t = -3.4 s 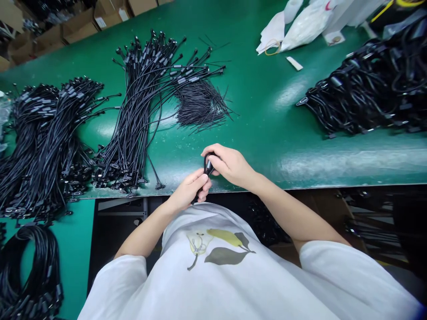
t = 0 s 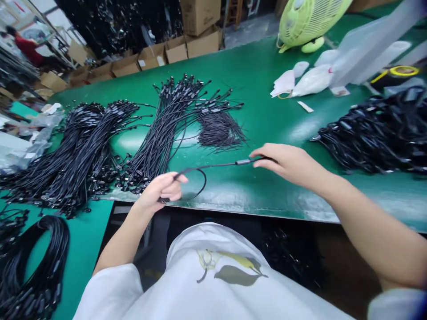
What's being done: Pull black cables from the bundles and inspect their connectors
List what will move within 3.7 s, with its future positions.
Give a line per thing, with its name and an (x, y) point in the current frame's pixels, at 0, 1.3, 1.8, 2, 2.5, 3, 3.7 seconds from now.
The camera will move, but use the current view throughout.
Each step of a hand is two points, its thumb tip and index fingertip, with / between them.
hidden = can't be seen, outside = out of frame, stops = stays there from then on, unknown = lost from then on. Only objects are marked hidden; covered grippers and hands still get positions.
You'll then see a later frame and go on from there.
black cable with connectors: (204, 167) (214, 185) (228, 198) (232, 193) (236, 191) (223, 191) (218, 191)
left hand: (173, 172)/(185, 176) (213, 185)/(214, 192) (229, 194)/(233, 206) (234, 194)/(236, 201) (235, 190)/(240, 201) (222, 193)/(221, 200) (218, 190)/(216, 199)
right hand: (252, 159)/(250, 159) (219, 173)/(221, 180) (228, 165)/(216, 171) (234, 161)/(222, 170) (233, 157)/(235, 171) (227, 193)/(227, 192) (219, 192)/(223, 194)

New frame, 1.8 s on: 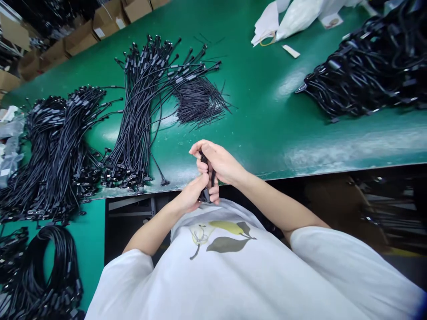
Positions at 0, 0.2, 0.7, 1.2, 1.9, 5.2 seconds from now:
black cable with connectors: (209, 176) (211, 170) (216, 166) (208, 168) (204, 169) (194, 161)
left hand: (210, 172)/(217, 182) (213, 171)/(220, 177) (216, 166)/(222, 176) (206, 170)/(207, 177) (202, 168)/(202, 178) (190, 159)/(204, 167)
right hand: (201, 141)/(193, 150) (206, 135)/(199, 148) (207, 130)/(212, 145) (211, 169)/(211, 168) (204, 170)/(209, 171) (186, 159)/(195, 168)

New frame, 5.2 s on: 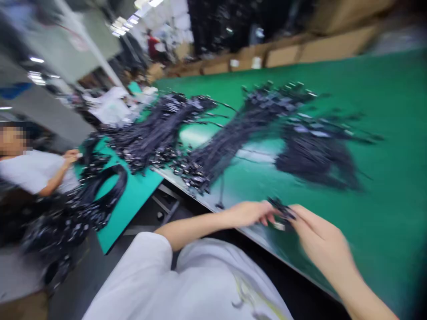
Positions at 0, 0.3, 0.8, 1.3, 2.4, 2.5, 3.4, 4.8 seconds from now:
black cable with connectors: (281, 212) (287, 212) (294, 227) hidden hidden hidden hidden hidden
black cable with connectors: hidden hidden hidden hidden hidden hidden (243, 109) (305, 200)
left hand: (272, 206)/(281, 225) (288, 213)/(296, 218) (291, 233)/(286, 226) (257, 190)/(263, 181) (206, 142)/(204, 139) (206, 142)/(204, 140) (180, 136)/(184, 140) (284, 182)/(284, 208)
right hand: (285, 207)/(281, 220) (284, 214)/(281, 226) (283, 230)/(290, 229) unknown

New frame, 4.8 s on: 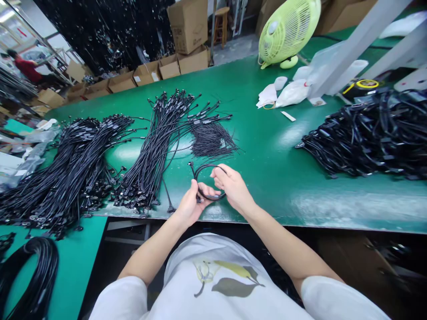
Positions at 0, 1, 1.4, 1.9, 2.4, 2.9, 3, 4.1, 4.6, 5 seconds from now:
black cable with connectors: (207, 178) (188, 178) (212, 190) (222, 203) (215, 202) (211, 202) (211, 197) hidden hidden (196, 181)
left hand: (191, 173)/(201, 190) (182, 175)/(188, 189) (214, 194)/(216, 197) (221, 210)/(226, 222) (218, 206)/(213, 217) (213, 208)/(210, 197) (206, 204)/(207, 197) (219, 207)/(215, 218) (211, 196)/(210, 208) (197, 185)/(197, 193)
right hand: (213, 169)/(213, 179) (239, 160)/(232, 153) (221, 174)/(211, 178) (227, 167)/(210, 182) (215, 211)/(214, 205) (225, 196)/(227, 199) (225, 193)/(228, 197) (219, 207)/(210, 201) (213, 200)/(215, 201) (231, 137)/(226, 138)

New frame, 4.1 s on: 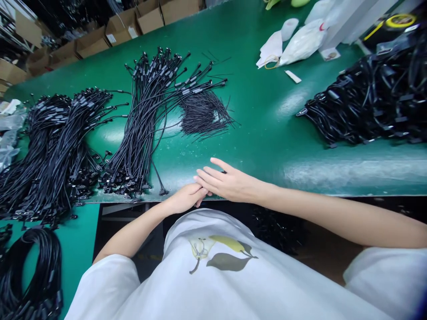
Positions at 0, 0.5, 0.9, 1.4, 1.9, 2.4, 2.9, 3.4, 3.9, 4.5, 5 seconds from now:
black cable with connectors: hidden hidden (186, 162) (188, 159) (204, 159) (204, 174) (200, 166) (195, 170) (184, 187) (193, 182) (197, 177)
thin black twist tie: hidden hidden (220, 105) (230, 111) hidden hidden hidden hidden hidden hidden hidden
left hand: (210, 188)/(206, 199) (202, 177)/(201, 189) (186, 166)/(188, 175) (188, 163)/(192, 168) (198, 170)/(203, 161) (204, 175)/(200, 163) (198, 160)/(202, 156) (189, 161)/(206, 180) (178, 170)/(193, 169) (192, 171)/(200, 170) (200, 172)/(201, 164)
right hand: (210, 187)/(201, 182) (205, 181)/(207, 180) (224, 107)/(218, 109) (234, 113)/(230, 114) (201, 174)/(200, 174) (204, 181)/(204, 179) (203, 168)/(201, 167) (201, 167)/(204, 176) (201, 177)/(203, 180) (202, 176)/(204, 179) (205, 177)/(207, 180)

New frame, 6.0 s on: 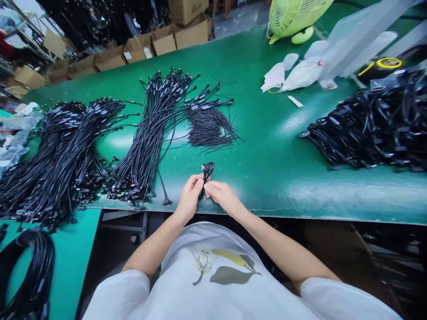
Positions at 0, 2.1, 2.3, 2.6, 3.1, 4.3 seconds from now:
black cable with connectors: hidden (133, 131) (118, 122) (162, 201) (105, 134) (206, 172)
left hand: (205, 180)/(206, 180) (127, 147)/(127, 151) (105, 138)/(113, 141) (121, 286)/(158, 256) outside/(15, 214) (200, 176)/(205, 180)

